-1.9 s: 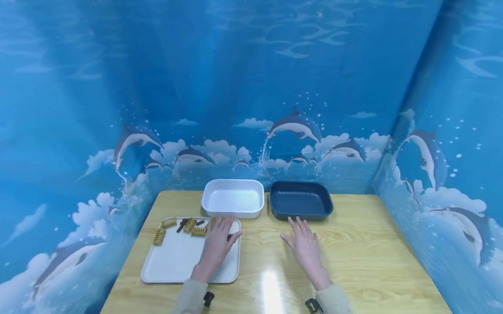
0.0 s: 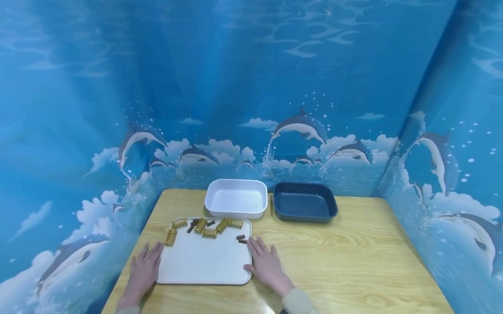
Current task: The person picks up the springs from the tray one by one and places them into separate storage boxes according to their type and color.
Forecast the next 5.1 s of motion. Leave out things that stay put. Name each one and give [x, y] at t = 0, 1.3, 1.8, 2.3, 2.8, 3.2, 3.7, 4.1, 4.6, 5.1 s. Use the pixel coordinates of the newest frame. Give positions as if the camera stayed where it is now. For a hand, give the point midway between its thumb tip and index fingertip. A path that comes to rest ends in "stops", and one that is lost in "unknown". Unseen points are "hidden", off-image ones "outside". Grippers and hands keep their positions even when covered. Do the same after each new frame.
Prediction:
white tray: [205, 251] [226, 254] [233, 254] [242, 253] [250, 254] [257, 254] [263, 255] stops
small brown spring: [243, 242] [263, 243] [269, 244] [277, 245] [285, 245] [292, 245] [298, 246] stops
small brown spring: [240, 236] [261, 239] [266, 240] [274, 240] [283, 241] [289, 241] [295, 241] [297, 242] [297, 242] [295, 237]
large yellow spring: [235, 223] [255, 225] [260, 225] [268, 226] [276, 226] [282, 227] [288, 227] stops
large yellow spring: [222, 225] [242, 227] [248, 228] [256, 228] [264, 228] [270, 229] [276, 229] stops
large yellow spring: [209, 233] [230, 235] [235, 235] [244, 236] [251, 237] [257, 237] [263, 237] stops
left hand: [160, 252] [182, 254] [189, 253] [197, 252] [206, 253] [212, 253] [219, 253] [221, 253] [229, 247] [232, 244]
right hand: [245, 254] [268, 255] [274, 255] [283, 257] [291, 258] [297, 258] [305, 259] [307, 258] [307, 259] [304, 250]

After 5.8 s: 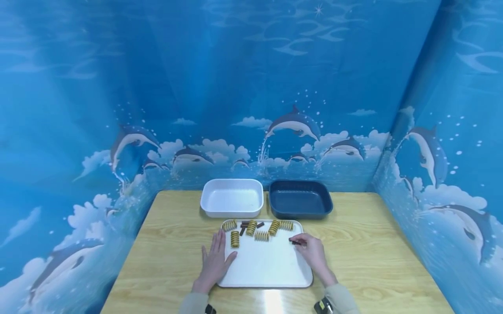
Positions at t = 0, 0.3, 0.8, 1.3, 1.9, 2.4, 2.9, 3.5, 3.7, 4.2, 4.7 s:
small brown spring: [296, 243] [297, 243] [296, 243] [297, 243] [300, 238] [304, 214] [302, 198] [300, 200] stops
right hand: [293, 243] [293, 244] [291, 243] [291, 244] [292, 237] [295, 213] [297, 199] [299, 202] [299, 200] [301, 198] [294, 218]

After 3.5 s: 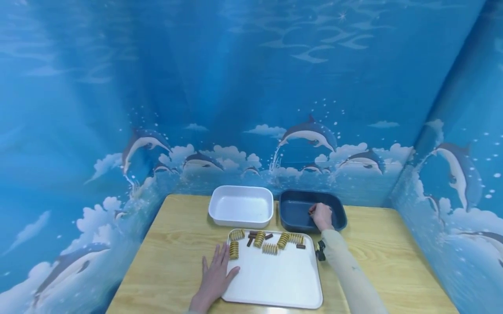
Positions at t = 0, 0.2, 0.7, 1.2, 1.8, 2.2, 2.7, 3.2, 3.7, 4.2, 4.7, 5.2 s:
small brown spring: [300, 247] [300, 247] [300, 247] [300, 247] [300, 247] [300, 247] [300, 248] [305, 244] [313, 235] [325, 210] [323, 211] [320, 216]
right hand: [311, 214] [310, 211] [313, 210] [305, 231] [300, 247] [297, 247] [297, 248] [300, 246] [308, 235] [320, 210] [319, 212] [321, 204]

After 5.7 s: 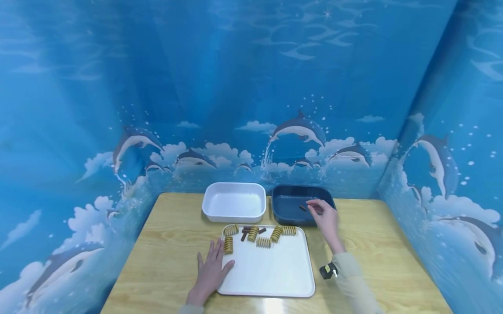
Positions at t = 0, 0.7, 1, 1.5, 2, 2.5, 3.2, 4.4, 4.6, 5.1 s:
large yellow spring: [288, 230] [288, 230] [290, 232] [290, 235] [295, 236] [288, 227] [261, 208] [245, 205] [243, 211] [243, 211]
right hand: [307, 205] [288, 230] [285, 232] [284, 235] [290, 236] [283, 227] [255, 208] [243, 197] [250, 193] [273, 209]

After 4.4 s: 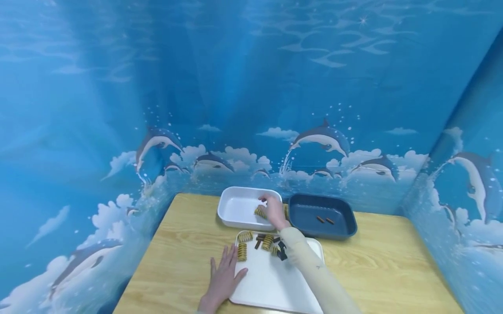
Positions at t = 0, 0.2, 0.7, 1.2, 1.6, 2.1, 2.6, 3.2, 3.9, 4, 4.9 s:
large yellow spring: [309, 257] [309, 257] [309, 257] [309, 257] [310, 258] [314, 259] [314, 261] [310, 260] [307, 248] [304, 244] [271, 199]
right hand: [259, 203] [266, 200] [290, 218] [293, 234] [293, 244] [301, 255] [302, 256] [301, 256] [298, 245] [295, 242] [267, 199]

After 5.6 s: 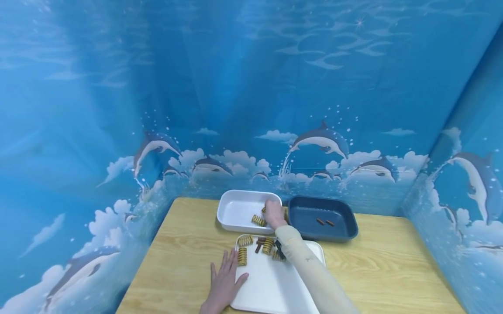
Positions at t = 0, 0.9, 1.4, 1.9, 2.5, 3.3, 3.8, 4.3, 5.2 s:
large yellow spring: [275, 255] [275, 255] [275, 255] [280, 254] [287, 248] [284, 226] [261, 211] [252, 216] [255, 221]
right hand: [265, 211] [283, 220] [276, 248] [274, 256] [281, 248] [276, 225] [257, 212] [248, 219] [265, 208]

